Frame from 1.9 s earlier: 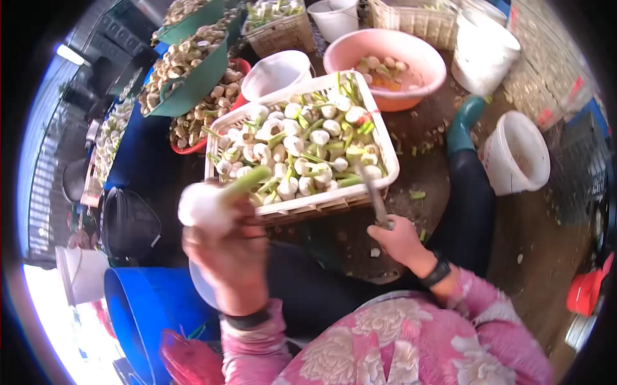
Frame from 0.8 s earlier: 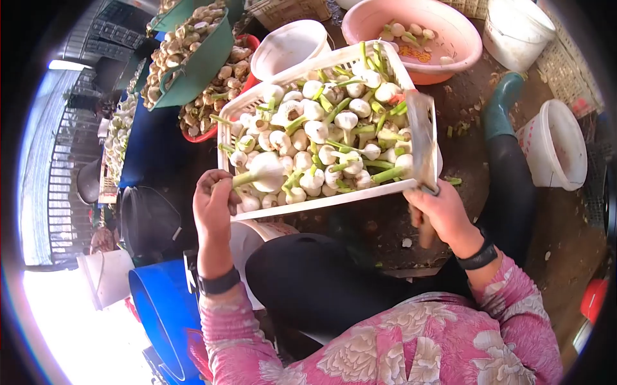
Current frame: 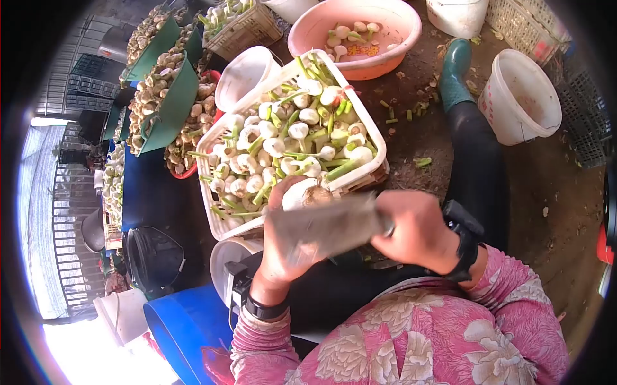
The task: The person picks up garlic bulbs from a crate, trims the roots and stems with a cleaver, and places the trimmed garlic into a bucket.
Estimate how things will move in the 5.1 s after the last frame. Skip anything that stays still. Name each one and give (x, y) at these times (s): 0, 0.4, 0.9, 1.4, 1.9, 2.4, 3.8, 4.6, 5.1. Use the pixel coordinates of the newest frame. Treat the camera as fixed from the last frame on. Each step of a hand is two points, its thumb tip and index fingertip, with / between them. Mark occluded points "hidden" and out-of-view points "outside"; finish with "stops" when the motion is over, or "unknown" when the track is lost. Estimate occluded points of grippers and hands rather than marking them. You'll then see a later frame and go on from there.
steel cleaver: (326, 227) (320, 258) (352, 176) (284, 207) (364, 195) (360, 157) (349, 130) (340, 155) (285, 155)
garlic bulb with green stem: (307, 195) (308, 220) (276, 242) (254, 277) (181, 263) hidden hidden hidden hidden
garlic bulb with green stem: hidden hidden hidden hidden hidden hidden (318, 204) (286, 213) (245, 234)
left hand: (334, 225)/(308, 176) (303, 223)/(303, 203) (291, 285)/(274, 209) (249, 311)/(238, 235) (161, 267)/(171, 248) (215, 223)/(207, 216) (345, 234)/(315, 176) (310, 259)/(256, 180) (241, 258)/(224, 196)
right hand: (372, 229)/(376, 214) (357, 232)/(364, 218) (382, 188)/(386, 185) (333, 240)/(341, 229) (360, 209)/(369, 200) (368, 201)/(377, 198) (345, 205)/(348, 190) (369, 183)/(376, 174) (330, 203)/(334, 187)

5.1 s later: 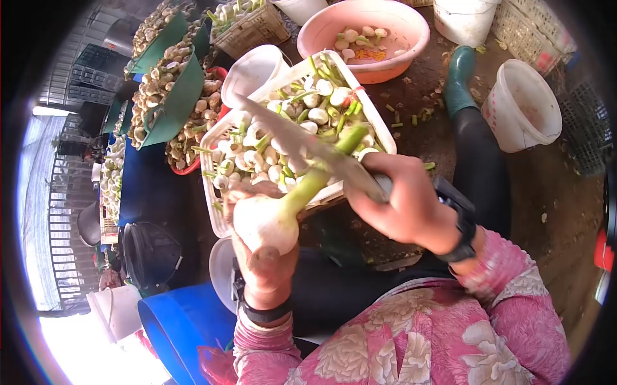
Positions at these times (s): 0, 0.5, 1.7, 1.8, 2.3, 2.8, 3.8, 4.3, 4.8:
steel cleaver: (308, 146) (324, 113) (398, 43) (433, 66) (437, 117) (408, 118) (412, 123) (402, 129) (360, 83)
garlic bulb with green stem: (267, 224) (221, 262) hidden hidden hidden hidden hidden hidden hidden
small garlic bulb with thin stem: hidden hidden (360, 120) (382, 137) (394, 181) (381, 181) (373, 174) (350, 166) hidden
left hand: (266, 248)/(243, 184) (227, 257)/(213, 255) (303, 190)/(298, 178) (327, 193)/(316, 168) (405, 204)/(393, 170) (391, 188)/(383, 171) (386, 191)/(373, 167) (356, 174)/(360, 173) (287, 165)/(288, 153)
right hand: (353, 196)/(357, 181) (356, 142)/(358, 130) (373, 91)/(372, 92) (398, 104)/(396, 104) (408, 150)/(403, 151) (396, 165)/(393, 158) (395, 165)/(398, 172) (384, 192)/(376, 180) (351, 144)/(354, 148)

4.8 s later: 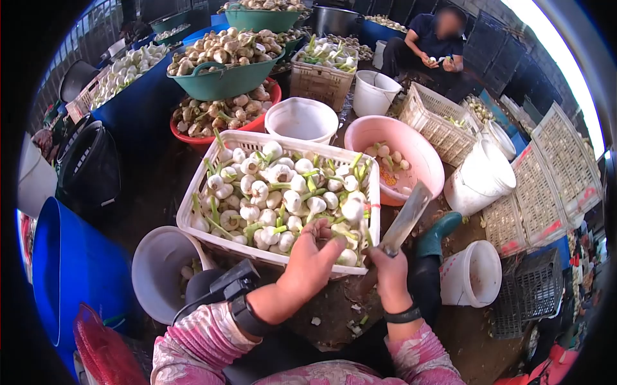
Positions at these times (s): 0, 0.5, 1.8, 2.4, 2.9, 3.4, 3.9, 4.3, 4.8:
steel cleaver: (406, 218) (352, 106) (367, 162) (406, 249) (304, 302) (364, 274) (302, 307) (335, 271) (343, 253)
garlic bulb with green stem: hidden hidden hidden (325, 212) (310, 258) (316, 291) (308, 269) (303, 264) (306, 271)
left hand: (343, 242)/(333, 227) (347, 252)/(343, 234) (309, 204)/(304, 199) (311, 209)/(337, 209) (344, 279)/(325, 232) (337, 317)/(335, 270) (345, 299)/(317, 242) (335, 292)/(326, 249) (338, 296)/(329, 252)
right hand: (372, 250)/(369, 252) (334, 130)/(338, 131) (340, 197)/(341, 196) (358, 282)/(361, 272) (341, 307)/(356, 298) (371, 280)/(376, 280) (336, 313)/(348, 307) (352, 291)/(359, 287) (350, 281)/(351, 281)

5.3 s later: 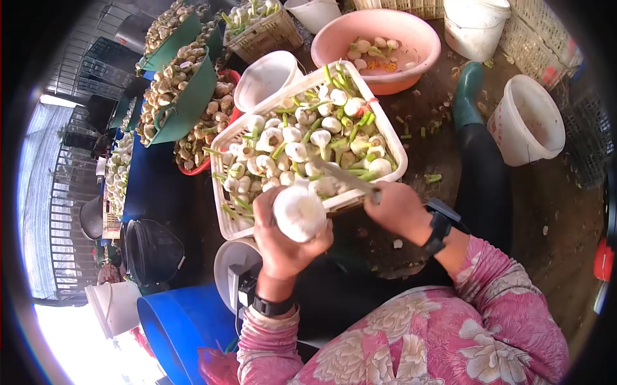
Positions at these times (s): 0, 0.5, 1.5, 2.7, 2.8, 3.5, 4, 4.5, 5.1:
steel cleaver: (342, 175) (327, 173) (362, 157) (318, 100) (321, 104) (305, 88) (344, 161) (320, 223) (340, 247)
garlic bulb with green stem: (299, 213) (270, 216) (346, 216) (396, 39) stops
large garlic bulb with thick stem: hidden hidden hidden (265, 148) (265, 148) (265, 148) (280, 168) (280, 189) (323, 215)
left hand: (330, 222)/(283, 187) (265, 223)/(252, 190) (337, 225)/(333, 205) (349, 211)/(342, 196) (346, 212)/(341, 197) (305, 188)/(305, 178) (247, 184)/(280, 164) (294, 228)/(265, 172) (340, 239)/(344, 211)
right hand: (370, 200)/(375, 195) (349, 206)/(355, 197) (361, 215)/(360, 208) (341, 115)/(350, 112) (342, 122)/(352, 122) (326, 118)/(327, 122) (333, 216)/(339, 212) (361, 218)/(365, 202) (387, 224)/(391, 211)

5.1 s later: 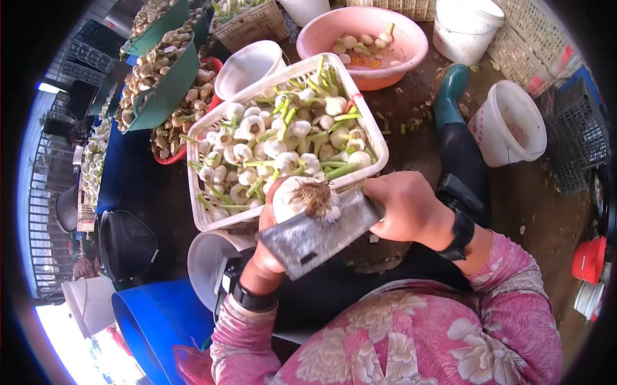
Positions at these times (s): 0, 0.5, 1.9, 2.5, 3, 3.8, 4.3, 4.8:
steel cleaver: (318, 234) (343, 208) (295, 251) (324, 144) (358, 142) (360, 187) (369, 144) (352, 147)
large garlic bulb with thick stem: (302, 200) (308, 203) (303, 200) (291, 208) (288, 227) (175, 280) (217, 264) hidden
left hand: (320, 224)/(324, 196) (335, 235)/(326, 179) (278, 193)/(280, 181) (314, 250)/(271, 168) (304, 276)/(266, 183) (160, 343)/(137, 217) (220, 263)/(209, 262) (259, 176)/(246, 185)
right hand: (367, 213)/(373, 199) (374, 216)/(379, 199) (348, 231)/(356, 215) (359, 173)/(366, 165) (372, 177)/(379, 172) (359, 207)/(355, 189) (372, 184)/(376, 181) (360, 183)/(366, 181)

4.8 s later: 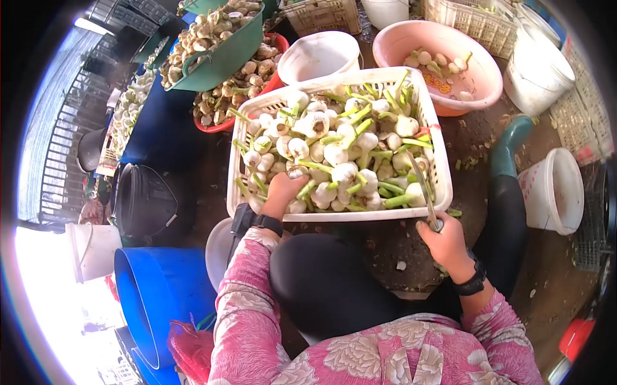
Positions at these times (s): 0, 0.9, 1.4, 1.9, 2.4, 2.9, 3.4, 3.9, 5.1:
steel cleaver: (422, 185) (362, 297) (438, 200) (419, 234) (427, 192) (411, 199) (388, 205) (376, 295) (420, 204)
garlic bulb with green stem: (295, 174) (375, 263) (335, 231) (241, 234) hidden hidden hidden hidden hidden
garlic bulb with green stem: hidden hidden hidden hidden hidden hidden (409, 240) (416, 255) (379, 278)
left hand: (309, 178)/(291, 182) (385, 271)/(369, 242) (361, 256)/(322, 197) (233, 234)/(231, 201) (238, 213)/(228, 207) (311, 184)/(304, 191) (418, 266)/(420, 230) (409, 291)/(404, 229) (400, 316)/(378, 232)
right hand: (420, 225)/(425, 223) (412, 280)/(429, 269) (420, 216)/(425, 212) (407, 245)/(410, 237) (424, 237)/(427, 233) (412, 229)/(417, 229) (426, 245)/(436, 232) (423, 289)/(442, 281) (436, 242)/(445, 235)

